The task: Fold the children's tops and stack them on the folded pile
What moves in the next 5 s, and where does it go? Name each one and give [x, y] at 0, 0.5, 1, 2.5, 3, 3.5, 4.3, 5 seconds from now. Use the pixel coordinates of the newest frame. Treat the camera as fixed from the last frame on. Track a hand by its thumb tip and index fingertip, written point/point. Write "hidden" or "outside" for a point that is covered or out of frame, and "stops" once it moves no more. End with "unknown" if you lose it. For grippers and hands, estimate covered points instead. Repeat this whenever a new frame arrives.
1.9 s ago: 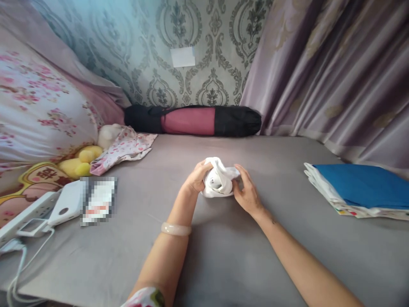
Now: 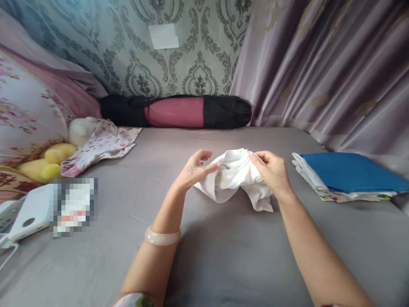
white baby top with bear print: [235, 175] [247, 172] [236, 168] [222, 154] [226, 147] [229, 156] [227, 158] [222, 147]
left hand: [220, 164]/[214, 156] [222, 173]/[225, 168] [199, 151]/[195, 154] unknown
right hand: [251, 155]/[251, 157] [264, 151]/[264, 153] [260, 148]/[258, 150] [273, 111]/[272, 116] [292, 114]/[281, 118] [291, 132]/[278, 135] [302, 115]/[282, 115] [274, 101]/[268, 107]

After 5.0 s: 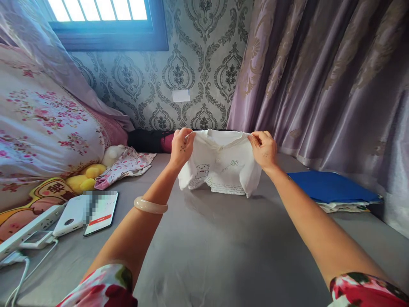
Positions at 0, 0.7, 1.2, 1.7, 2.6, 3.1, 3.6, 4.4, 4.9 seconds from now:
white baby top with bear print: [220, 162] [220, 190] [213, 208] [214, 209] [212, 203] [210, 202] [214, 196] stops
left hand: [194, 134]/[194, 136] [167, 154]/[169, 148] [188, 168]/[189, 170] [193, 172]/[193, 173] [200, 169]/[200, 171] [200, 169]/[196, 170] [179, 178]/[175, 182] [161, 174]/[162, 175] [162, 174]/[162, 171]
right hand: [249, 135]/[248, 138] [270, 152]/[262, 147] [234, 170]/[233, 170] [230, 175]/[229, 176] [222, 170]/[222, 170] [223, 170]/[225, 170] [243, 184]/[243, 188] [263, 180]/[257, 176] [266, 180]/[264, 178]

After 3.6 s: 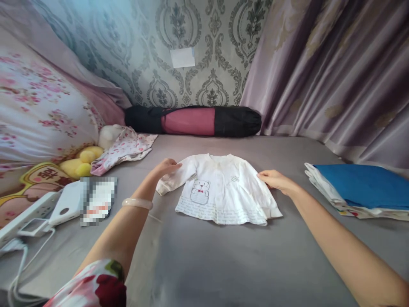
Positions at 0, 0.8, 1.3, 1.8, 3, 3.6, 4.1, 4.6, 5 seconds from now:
left hand: [182, 165]/[177, 169] [161, 161]/[163, 160] [163, 160]/[163, 156] unknown
right hand: [256, 176]/[256, 180] [283, 172]/[275, 166] [286, 171]/[282, 168] [257, 196]/[259, 205] [226, 223]/[224, 222] [228, 208]/[228, 214] [224, 194]/[221, 182] [223, 165]/[227, 158] [221, 170]/[222, 161]

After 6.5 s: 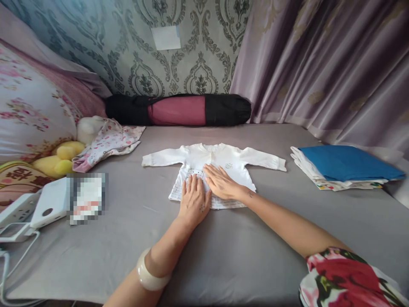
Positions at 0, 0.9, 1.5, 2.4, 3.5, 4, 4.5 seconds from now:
left hand: [209, 191]/[202, 179] [177, 180]/[175, 180] [174, 184]/[174, 188] [188, 179]/[190, 175] [233, 160]/[238, 159] [235, 156]/[237, 151] [236, 157]/[238, 154]
right hand: [206, 179]/[203, 168] [189, 151]/[194, 145] [180, 176]/[187, 164] [202, 186]/[197, 185] [222, 182]/[222, 169] [227, 182]/[221, 172] [279, 156]/[273, 156]

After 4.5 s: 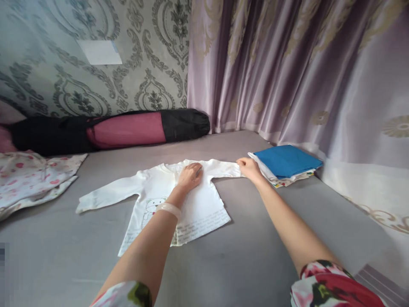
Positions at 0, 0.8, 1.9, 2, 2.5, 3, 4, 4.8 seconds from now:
left hand: [201, 172]/[203, 167] [205, 177]/[203, 166] [205, 177]/[205, 166] [203, 178]/[204, 167] [165, 177]/[166, 173] [160, 179]/[161, 172] [165, 184]/[167, 176] [168, 183]/[166, 174]
right hand: [239, 163]/[234, 163] [238, 160]/[238, 163] [196, 149]/[197, 151] [198, 149]/[198, 151] [190, 155]/[190, 156] [180, 160]/[179, 165] [175, 176]/[182, 167] [187, 169]/[192, 161]

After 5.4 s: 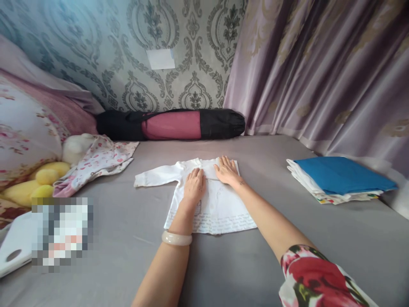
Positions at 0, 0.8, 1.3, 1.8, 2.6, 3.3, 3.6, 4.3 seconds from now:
left hand: [203, 177]/[205, 172] [194, 173]/[195, 166] [191, 171]/[191, 164] [193, 175]/[194, 165] [171, 170]/[172, 163] [157, 174]/[155, 170] [151, 178]/[143, 176] [151, 177]/[151, 171]
right hand: [216, 165]/[220, 159] [199, 165]/[201, 158] [191, 168]/[192, 160] [200, 166]/[200, 159] [190, 168]/[191, 159] [182, 172]/[184, 163] stops

